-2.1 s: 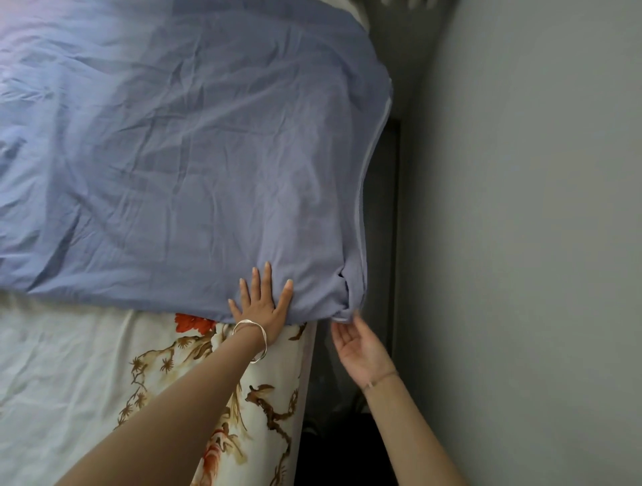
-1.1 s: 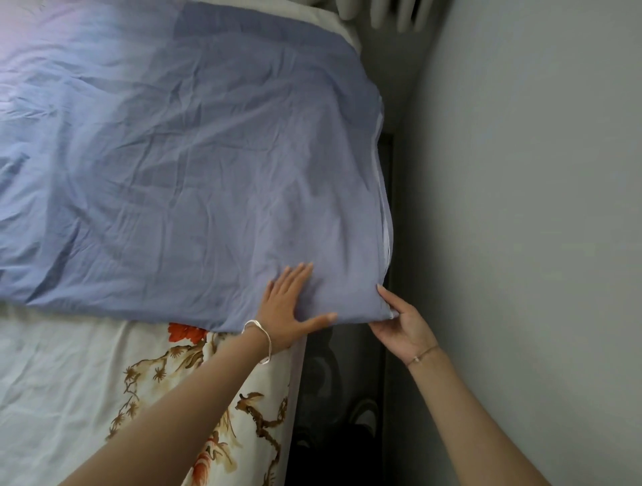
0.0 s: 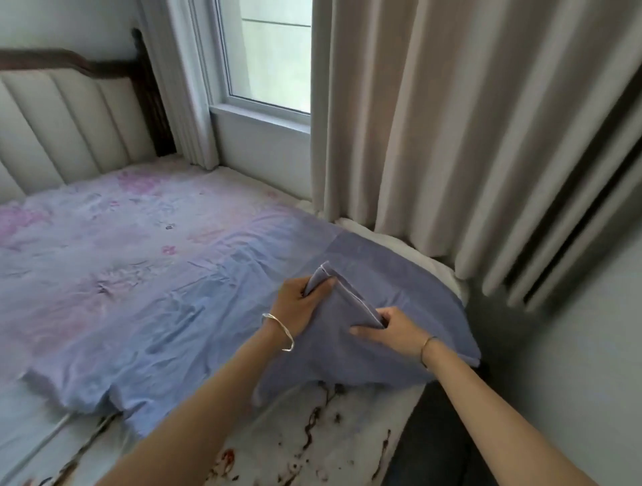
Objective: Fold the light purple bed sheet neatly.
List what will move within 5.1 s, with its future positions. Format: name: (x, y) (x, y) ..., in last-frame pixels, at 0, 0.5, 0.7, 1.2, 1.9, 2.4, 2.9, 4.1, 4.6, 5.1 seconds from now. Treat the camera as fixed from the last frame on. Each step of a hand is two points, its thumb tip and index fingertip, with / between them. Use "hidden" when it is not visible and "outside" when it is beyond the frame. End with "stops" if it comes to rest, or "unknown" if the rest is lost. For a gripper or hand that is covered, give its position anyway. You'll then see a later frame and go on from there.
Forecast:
light purple bed sheet: (261, 306) (284, 270) (267, 279) (274, 265) (203, 294) (161, 302) (188, 325) (214, 359) (181, 366) (157, 376)
left hand: (331, 282)/(309, 300) (218, 252)/(221, 284) (214, 317)/(209, 341) (190, 328)/(202, 367) (125, 400)/(128, 424) (60, 373)/(90, 376) (152, 416)/(167, 438) (151, 463)/(159, 475) (86, 425)/(88, 424) (87, 420)/(92, 427)
right hand: (348, 325)/(363, 334) (267, 261)/(280, 267) (240, 256)/(258, 262) (194, 224)/(199, 247) (136, 310)/(138, 317) (88, 287)/(105, 287) (148, 397)/(152, 390) (164, 413)/(159, 407) (131, 381)/(143, 376) (96, 378)/(98, 375)

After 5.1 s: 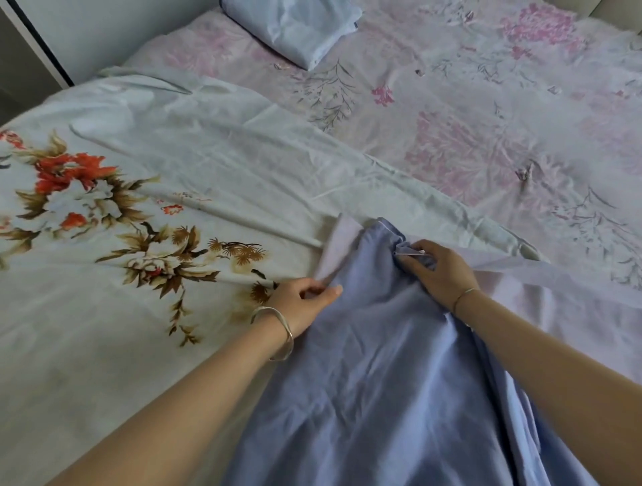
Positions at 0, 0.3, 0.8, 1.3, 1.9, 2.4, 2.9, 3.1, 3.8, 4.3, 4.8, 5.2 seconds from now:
light purple bed sheet: (431, 371) (426, 369) (468, 399) (461, 370) (445, 359) (439, 359) (511, 471) outside outside outside outside outside
left hand: (339, 287)/(331, 299) (312, 291)/(301, 305) (322, 288)/(311, 303) (322, 284)/(323, 278) (317, 278)/(322, 275) (314, 279)/(321, 279) (342, 294)/(303, 285) (324, 436)/(289, 420) outside outside outside unknown
right hand: (400, 258)/(405, 256) (401, 236)/(401, 237) (468, 266)/(476, 253) (499, 229)/(500, 241) (419, 221)/(421, 227) (404, 226)/(418, 223) (464, 357)/(477, 331) outside/(425, 459) outside outside unknown

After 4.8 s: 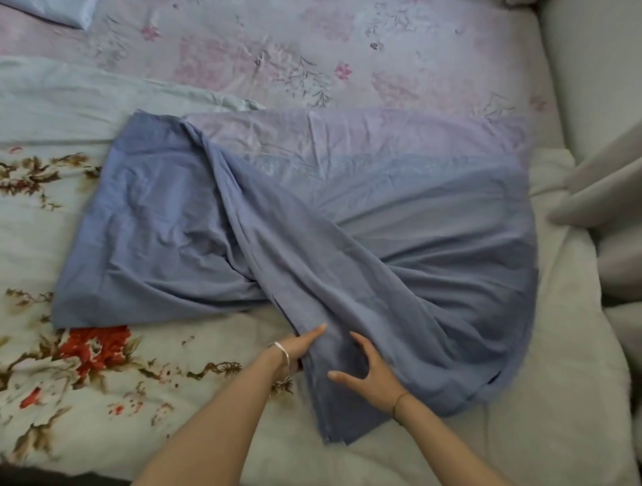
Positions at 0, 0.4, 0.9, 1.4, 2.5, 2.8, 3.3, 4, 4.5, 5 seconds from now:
light purple bed sheet: (326, 251) (322, 246) (354, 226) (357, 207) (389, 201) (382, 204) (393, 202) (406, 200) (418, 210) (425, 228)
left hand: (331, 322)/(325, 335) (353, 247)/(381, 278) (393, 218)/(388, 209) (420, 166)/(395, 151) (440, 197)/(424, 176) (425, 205)/(404, 198) (429, 209)/(408, 190) (432, 211)/(407, 192) (446, 279)/(435, 243) (424, 288)/(428, 280)
right hand: (327, 371)/(350, 331) (364, 338)/(369, 328) (463, 241)/(471, 248) (473, 99)/(486, 76) (426, 203)/(427, 188) (440, 205)/(453, 182) (497, 177)/(500, 186) (564, 174)/(554, 191) (538, 250)/(522, 262) (612, 291)/(607, 305)

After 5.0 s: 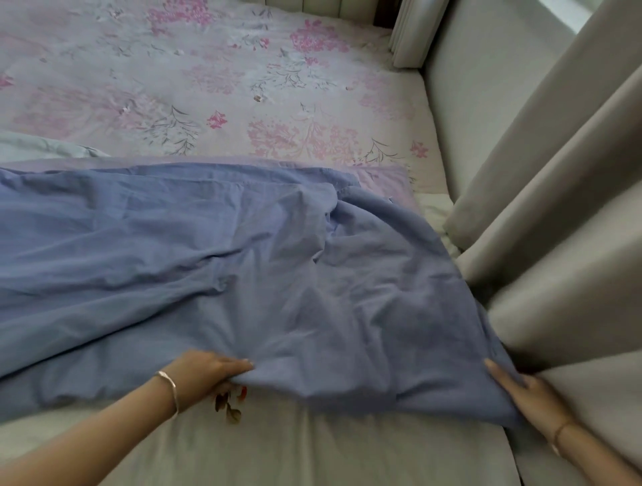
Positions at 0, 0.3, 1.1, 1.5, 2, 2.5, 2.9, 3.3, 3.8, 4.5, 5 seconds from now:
light purple bed sheet: (241, 291) (248, 289) (283, 276) (276, 245) (283, 232) (281, 225) (273, 231) (273, 237) (277, 239) (289, 240) (293, 250)
left hand: (239, 375)/(253, 361) (315, 346)/(300, 314) (313, 277)/(289, 246) (300, 191)/(293, 182) (247, 175)/(233, 191) (281, 167)/(274, 184) (259, 177)/(250, 185) (256, 172)/(246, 179) (264, 165)/(253, 170) (287, 161)/(280, 162) (307, 175)/(300, 166)
right hand: (483, 364)/(484, 382) (437, 325)/(452, 332) (403, 262)/(412, 243) (365, 200)/(375, 191) (344, 174)/(355, 175) (367, 182)/(369, 192) (352, 193)/(377, 194) (348, 187)/(357, 189) (363, 172)/(369, 180) (379, 159)/(383, 167) (389, 177)/(400, 171)

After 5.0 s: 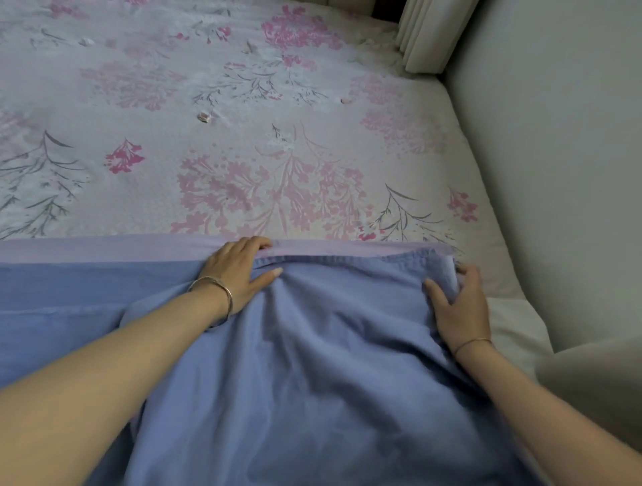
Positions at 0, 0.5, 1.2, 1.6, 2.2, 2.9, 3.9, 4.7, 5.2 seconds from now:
light purple bed sheet: (261, 366) (280, 365) (259, 391) (173, 427) (173, 427) (173, 427) (19, 482) outside hidden
left hand: (280, 266)/(268, 245) (277, 257)/(275, 248) (266, 371)/(257, 322) outside unknown
right hand: (430, 273)/(449, 261) (445, 274)/(470, 274) (467, 362)/(484, 369) outside unknown

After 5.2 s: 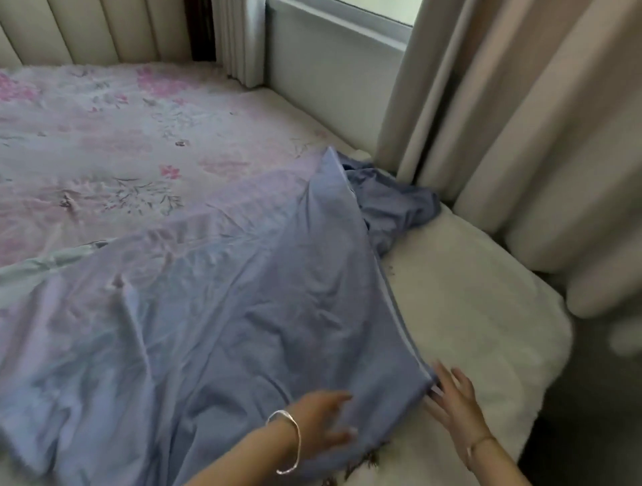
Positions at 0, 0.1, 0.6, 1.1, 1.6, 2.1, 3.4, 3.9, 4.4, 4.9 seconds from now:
light purple bed sheet: (236, 321) (236, 321) (267, 316) (281, 316) (275, 316) (299, 323) (371, 351) (368, 352) (227, 314) (235, 284)
left hand: (359, 427)/(353, 388) (352, 397)/(337, 363) (369, 390)/(341, 358) (378, 393)/(357, 363) (375, 372)/(368, 362) (368, 409)/(337, 368) (472, 480)/(420, 415) outside/(444, 438) (248, 298)/(259, 329) (108, 388)/(110, 415)
right hand: (432, 367)/(439, 365) (427, 374)/(447, 364) (411, 376)/(415, 366) (417, 373)/(422, 385) (399, 377)/(402, 392) (473, 410)/(472, 410) (549, 452)/(544, 454) (556, 417)/(544, 401) (271, 137)/(279, 126) (202, 357)/(216, 336)

